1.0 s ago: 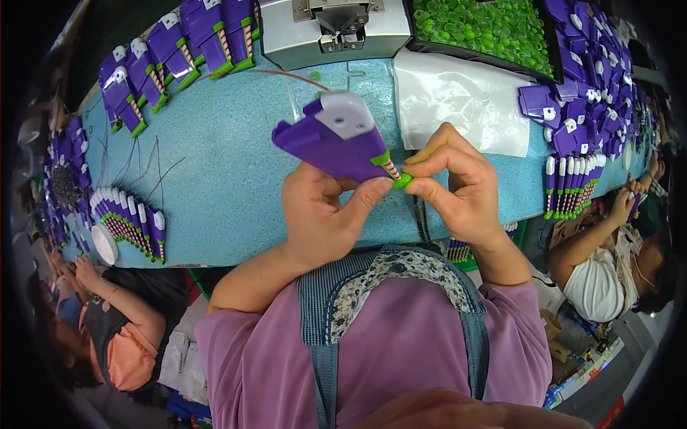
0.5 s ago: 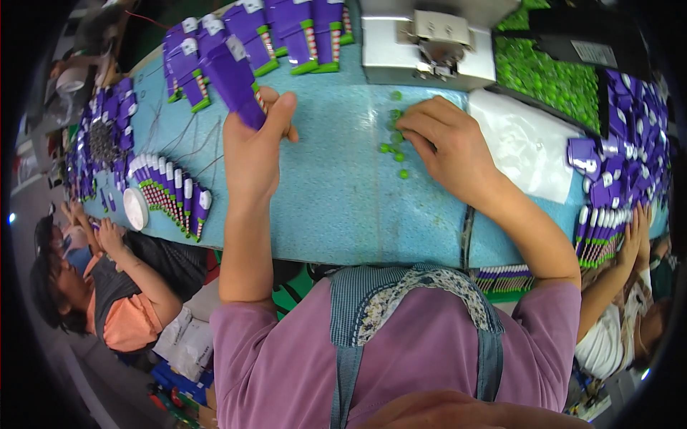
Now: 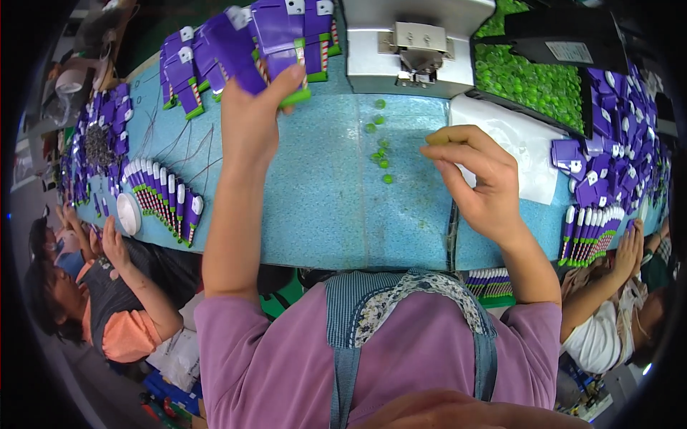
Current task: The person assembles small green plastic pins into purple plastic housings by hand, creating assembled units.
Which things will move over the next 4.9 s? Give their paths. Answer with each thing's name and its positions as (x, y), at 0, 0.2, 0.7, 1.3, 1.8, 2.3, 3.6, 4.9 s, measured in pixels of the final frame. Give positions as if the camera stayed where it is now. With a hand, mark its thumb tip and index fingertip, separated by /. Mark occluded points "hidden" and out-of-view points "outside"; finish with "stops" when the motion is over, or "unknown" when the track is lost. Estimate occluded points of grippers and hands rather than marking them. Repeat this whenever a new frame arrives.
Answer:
purple plastic wing housing: (231, 51) (299, 131) (344, 145) (328, 155) (312, 184) (255, 137) (339, 129) (330, 122)
purple plastic wing housing: (281, 48) (362, 134) (406, 154) (407, 145) (385, 164) (313, 147) (351, 137) (342, 127)
purple plastic wing housing: (318, 38) (318, 38) (318, 38) (318, 38) (318, 38) (318, 38) (371, 155) (365, 144)
small green plastic pin: hidden (437, 189) (443, 203) (524, 154) (452, 208) hidden hidden hidden
left hand: (300, 72)/(289, 57) (390, 176)/(382, 156) (415, 200)/(412, 174) (402, 199)/(404, 168) (421, 213)/(419, 192) (361, 186)/(369, 156) (415, 194)/(404, 174) (408, 187)/(403, 151)
right hand: (442, 160)/(431, 150) (438, 196)/(439, 176) (441, 213)/(451, 195) (524, 164)/(531, 158) (450, 218)/(456, 204) (428, 170)/(427, 155) (433, 195)/(428, 181) (430, 180)/(424, 166)

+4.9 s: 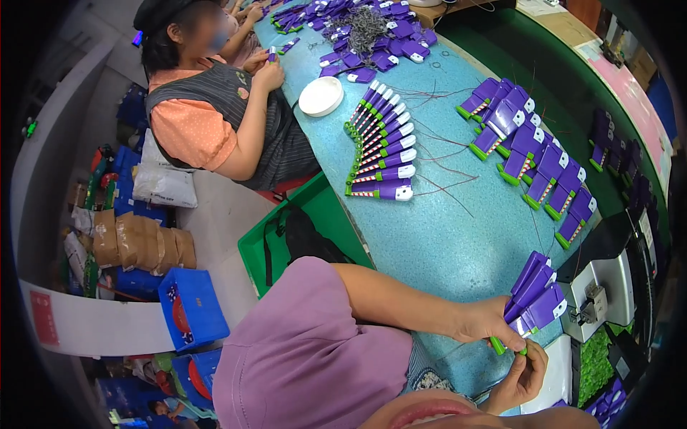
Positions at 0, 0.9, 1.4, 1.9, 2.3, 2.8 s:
purple plastic wing housing: (528, 276) (528, 263) (548, 282) (511, 277) (504, 288) (504, 215)
purple plastic wing housing: (535, 290) (532, 279) (537, 301) (508, 309) (500, 318) (508, 220)
purple plastic wing housing: (537, 313) (547, 317) (549, 332) (543, 337) (537, 345) (523, 241)
small green plastic pin: (523, 350) (552, 397) (548, 390) (524, 396) (506, 386) hidden
left hand: (519, 351)/(531, 330) (509, 337)/(521, 332) (513, 348)/(527, 331) (504, 368)/(522, 349) (500, 373)/(516, 358) (511, 263)/(517, 247)
right hand: (523, 356)/(529, 347) (547, 401)/(553, 399) (543, 394)/(550, 395) (518, 397)/(528, 392) (500, 387)/(509, 386) (509, 347)/(517, 341)

